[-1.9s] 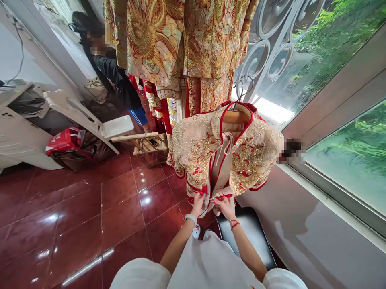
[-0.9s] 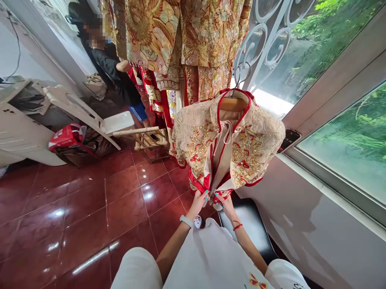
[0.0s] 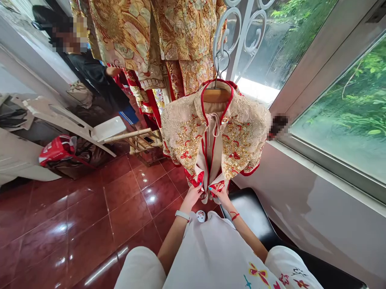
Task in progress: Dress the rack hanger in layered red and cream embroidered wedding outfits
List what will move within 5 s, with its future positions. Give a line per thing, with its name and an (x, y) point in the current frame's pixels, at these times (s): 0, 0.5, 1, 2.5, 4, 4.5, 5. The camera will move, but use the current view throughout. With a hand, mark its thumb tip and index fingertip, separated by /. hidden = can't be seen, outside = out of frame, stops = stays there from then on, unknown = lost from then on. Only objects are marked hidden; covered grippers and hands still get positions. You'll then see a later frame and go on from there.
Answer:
right hand: (210, 188)/(213, 190) (210, 188)/(211, 189) (209, 186)/(211, 189) (223, 188)/(224, 186) (211, 186)/(211, 188) (208, 179)/(212, 186) (208, 183)/(212, 190)

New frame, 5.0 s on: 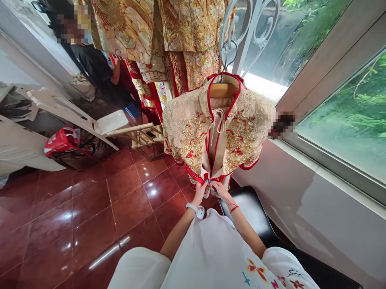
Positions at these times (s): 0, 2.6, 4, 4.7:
left hand: (209, 180)/(206, 184) (213, 181)/(209, 182) (199, 182)/(193, 186) (206, 184)/(202, 185)
right hand: (209, 180)/(212, 187) (217, 183)/(219, 186) (213, 194)/(216, 194) (209, 189)/(212, 191)

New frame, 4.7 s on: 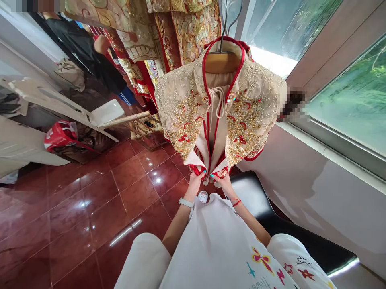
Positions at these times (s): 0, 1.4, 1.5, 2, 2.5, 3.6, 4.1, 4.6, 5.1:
right hand: (211, 176)/(213, 178) (212, 173)/(213, 176) (211, 173)/(213, 176) (212, 171)/(214, 175) (213, 171)/(215, 175) (210, 168)/(214, 173) (213, 168)/(216, 173) (212, 174)/(218, 178) (212, 171)/(217, 177)

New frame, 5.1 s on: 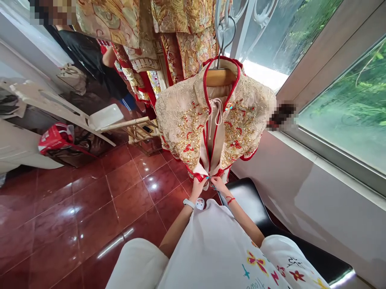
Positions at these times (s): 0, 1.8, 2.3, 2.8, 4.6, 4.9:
right hand: (209, 178)/(215, 184) (211, 180)/(213, 183) (210, 180)/(212, 183) (210, 178)/(212, 180) (205, 171)/(211, 175) (207, 174)/(212, 179)

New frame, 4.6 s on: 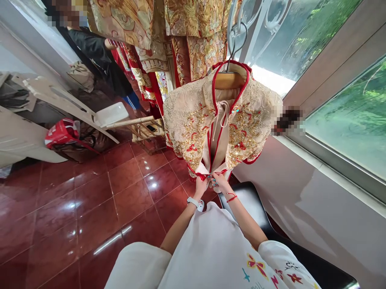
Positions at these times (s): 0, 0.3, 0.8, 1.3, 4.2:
left hand: (209, 176)/(207, 178) (209, 177)/(207, 181) (209, 178)/(207, 182) (211, 161)/(211, 160) (189, 160)/(186, 156)
right hand: (208, 172)/(213, 176) (209, 175)/(215, 180) (217, 159)/(222, 166) (212, 159)/(218, 166) (236, 162)/(238, 157)

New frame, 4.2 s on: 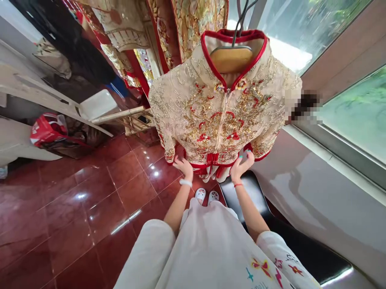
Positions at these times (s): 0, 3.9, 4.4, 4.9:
cream embroidered jacket with red trim: (222, 115) (208, 120) (212, 116) (215, 117)
left hand: (187, 158)/(184, 153) (234, 161)/(233, 162) (202, 164)/(201, 165) (182, 158)/(179, 159)
right hand: (239, 158)/(241, 152) (282, 120)/(281, 117) (246, 155)/(245, 156) unknown

